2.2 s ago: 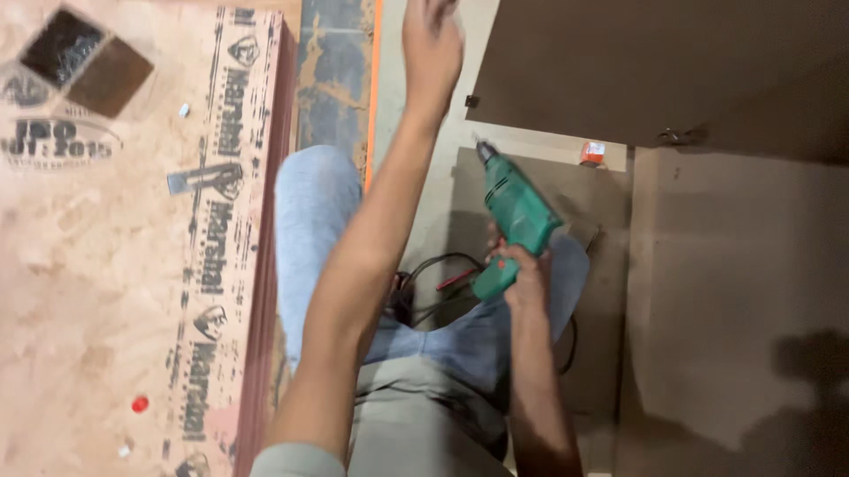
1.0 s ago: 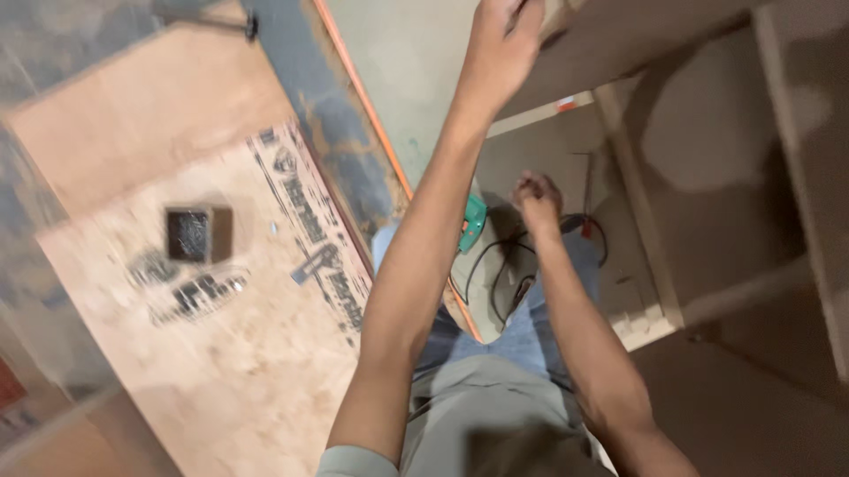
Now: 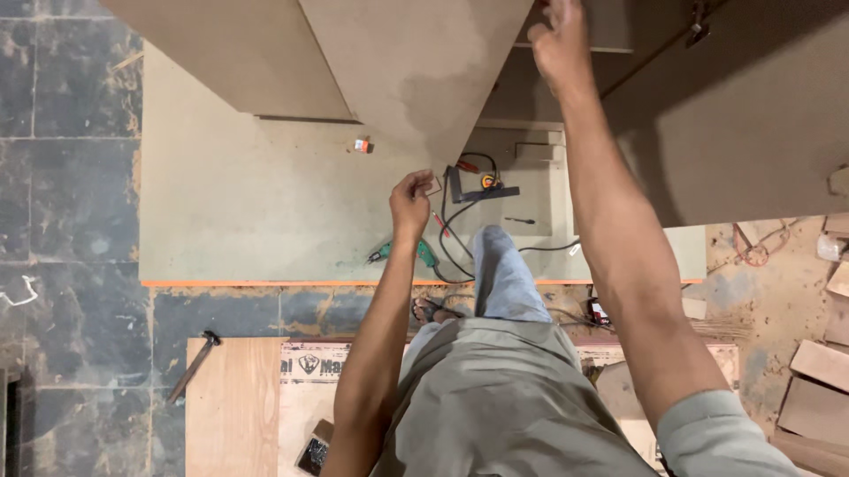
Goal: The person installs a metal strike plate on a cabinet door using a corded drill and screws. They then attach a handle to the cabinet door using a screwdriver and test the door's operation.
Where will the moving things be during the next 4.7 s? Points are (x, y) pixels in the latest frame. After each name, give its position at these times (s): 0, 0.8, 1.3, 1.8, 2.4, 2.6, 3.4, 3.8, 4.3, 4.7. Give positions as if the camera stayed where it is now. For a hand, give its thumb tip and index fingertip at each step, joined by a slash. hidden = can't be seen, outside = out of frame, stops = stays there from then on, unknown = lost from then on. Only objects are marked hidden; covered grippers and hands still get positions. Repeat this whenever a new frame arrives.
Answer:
plain brown cabinet door without handle: (411, 66) (413, 27) outside stops
left hand: (417, 190)/(427, 177) (431, 173)/(439, 161) (432, 172)/(438, 161) (413, 182)/(419, 169) (443, 215)/(442, 217) (427, 260)/(427, 264) (416, 293)/(423, 288) (459, 275)/(465, 272) (477, 271)/(478, 269) (469, 271)/(470, 265)
right hand: (536, 38)/outside (519, 24)/outside (532, 4)/outside outside (500, 204)/(497, 200) (488, 232)/(485, 227) (439, 295)/(437, 284) (481, 279)/(485, 286) (499, 280)/(488, 275) (770, 259)/(816, 267)

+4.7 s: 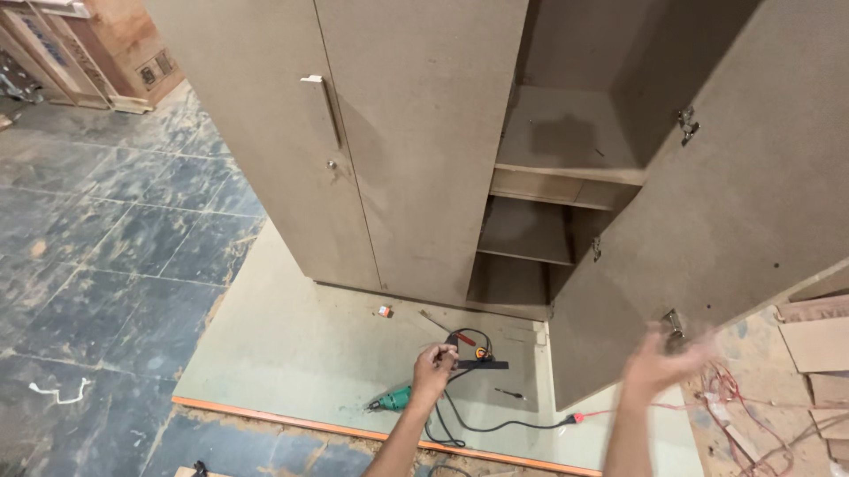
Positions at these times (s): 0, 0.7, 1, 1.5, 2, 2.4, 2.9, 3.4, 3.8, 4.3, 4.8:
brown cabinet door with handle and lock: (716, 225) (716, 225) (644, 256) (557, 218) (570, 165) (569, 159) (580, 154) (578, 137) (585, 136) (651, 227) (613, 200)
left hand: (454, 353)/(456, 351) (374, 358)/(379, 359) (398, 342)/(403, 344) (456, 270)/(461, 270) (445, 249)/(449, 250) (457, 244)/(461, 246) (496, 153)/(485, 160) (499, 156)/(491, 162) (492, 176)/(491, 174) (507, 240)/(506, 239) (489, 256)/(490, 257)
right hand: (656, 327)/(684, 330) (793, 292)/(781, 284) (725, 293)/(731, 292) (564, 187)/(634, 164) (530, 131)/(562, 112) (532, 125)/(556, 115) (527, 125)/(548, 127) (528, 127)/(544, 134) (561, 170)/(567, 175) (712, 282)/(719, 261) (631, 249)/(643, 237)

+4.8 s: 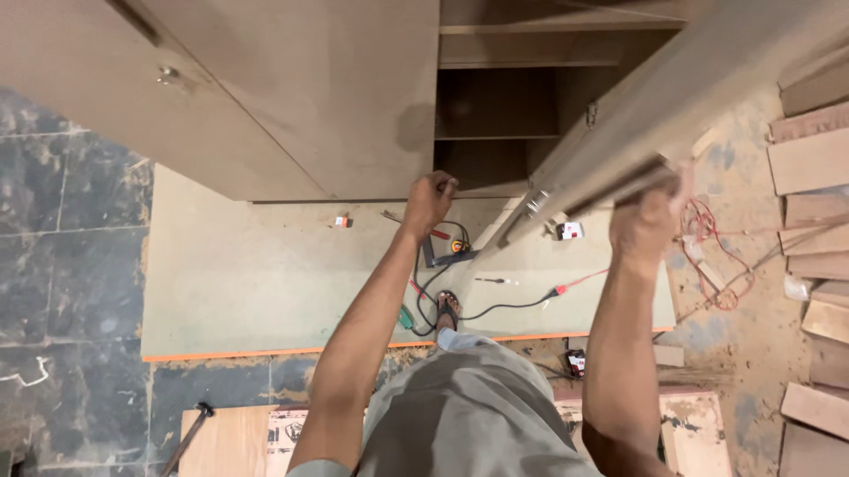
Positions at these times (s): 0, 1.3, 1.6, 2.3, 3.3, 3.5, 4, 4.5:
brown cabinet door with handle and lock: (650, 119) (551, 70) stops
left hand: (452, 181)/(453, 180) (385, 235)/(391, 233) (381, 339)/(387, 338) (381, 431)/(383, 425) (413, 444)/(418, 439) outside outside outside
right hand: (667, 186)/(675, 146) (533, 20)/outside (407, 277)/(404, 273) (360, 424)/(364, 427) (420, 444)/(421, 439) outside/(418, 476) outside outside

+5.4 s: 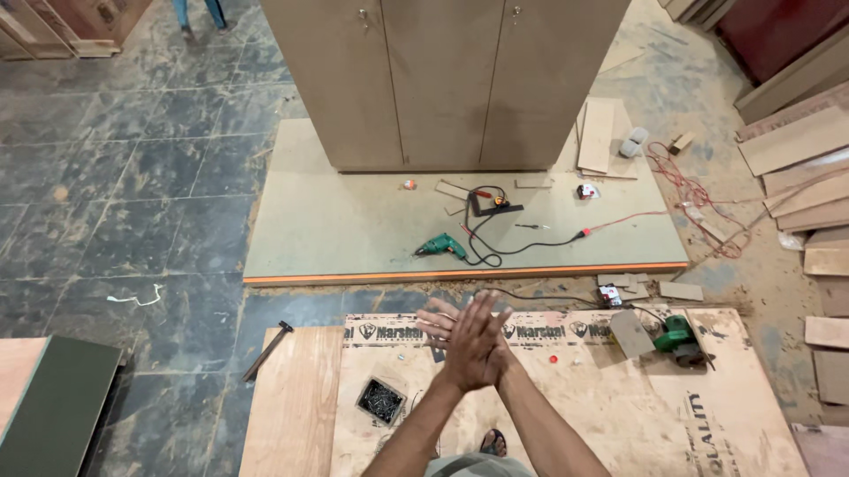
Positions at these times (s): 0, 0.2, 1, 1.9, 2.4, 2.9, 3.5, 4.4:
left hand: (504, 345)/(507, 307) (472, 328)/(471, 295) (451, 297)/(457, 303) (461, 310)/(467, 327) (453, 340)/(456, 334) (444, 375)/(446, 369) (475, 301)/(479, 299) (471, 288)/(463, 293)
right hand: (483, 297)/(435, 298) (472, 299)/(432, 305) (479, 304)/(454, 302) (476, 326)/(464, 336) (476, 387)/(471, 379) (472, 390)/(471, 389) (491, 306)/(484, 304) (474, 299)/(465, 295)

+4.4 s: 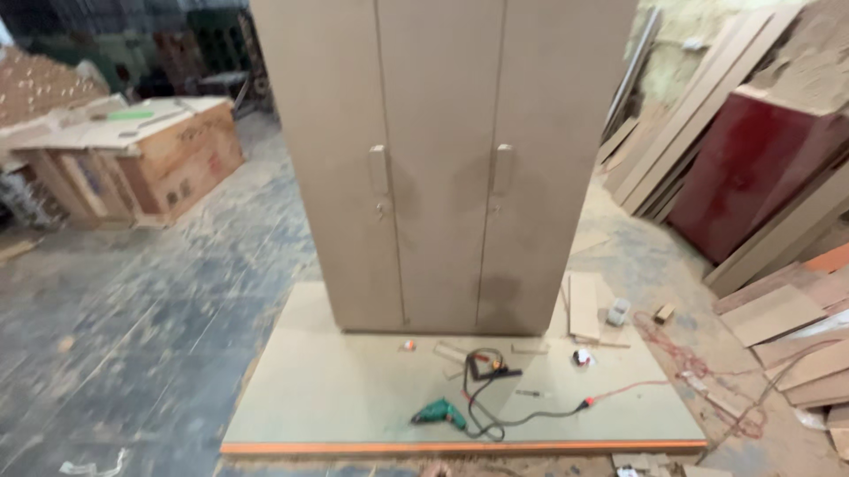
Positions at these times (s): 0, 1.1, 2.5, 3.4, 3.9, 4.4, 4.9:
left hand: (462, 452)/(453, 459) (453, 466)/outside (457, 450)/(466, 471) (468, 452)/(477, 465) (459, 454)/outside outside outside
right hand: (464, 466)/(455, 460) (473, 473)/outside outside outside outside (440, 469)/(434, 464) outside

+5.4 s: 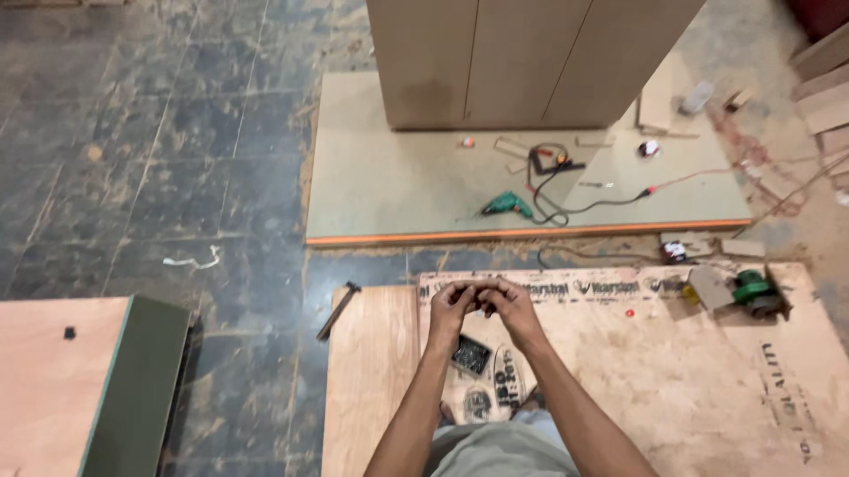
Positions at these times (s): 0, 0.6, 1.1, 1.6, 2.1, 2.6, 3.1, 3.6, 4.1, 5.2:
left hand: (472, 287)/(476, 285) (481, 297)/(474, 300) (477, 300)/(466, 303) (471, 301)/(466, 303) (473, 302)/(464, 305) (472, 303)/(463, 305) (476, 298)/(471, 300) (482, 295)/(489, 293) (482, 294)/(490, 293) (494, 290)/(503, 289)
right hand: (487, 292)/(477, 289) (490, 291)/(484, 299) (485, 299)/(475, 303) (487, 297)/(477, 303) (481, 301)/(471, 303) (487, 305)/(479, 301) (490, 303)/(487, 307) (487, 295)/(487, 283) (485, 300)/(490, 280) (497, 294)/(496, 287)

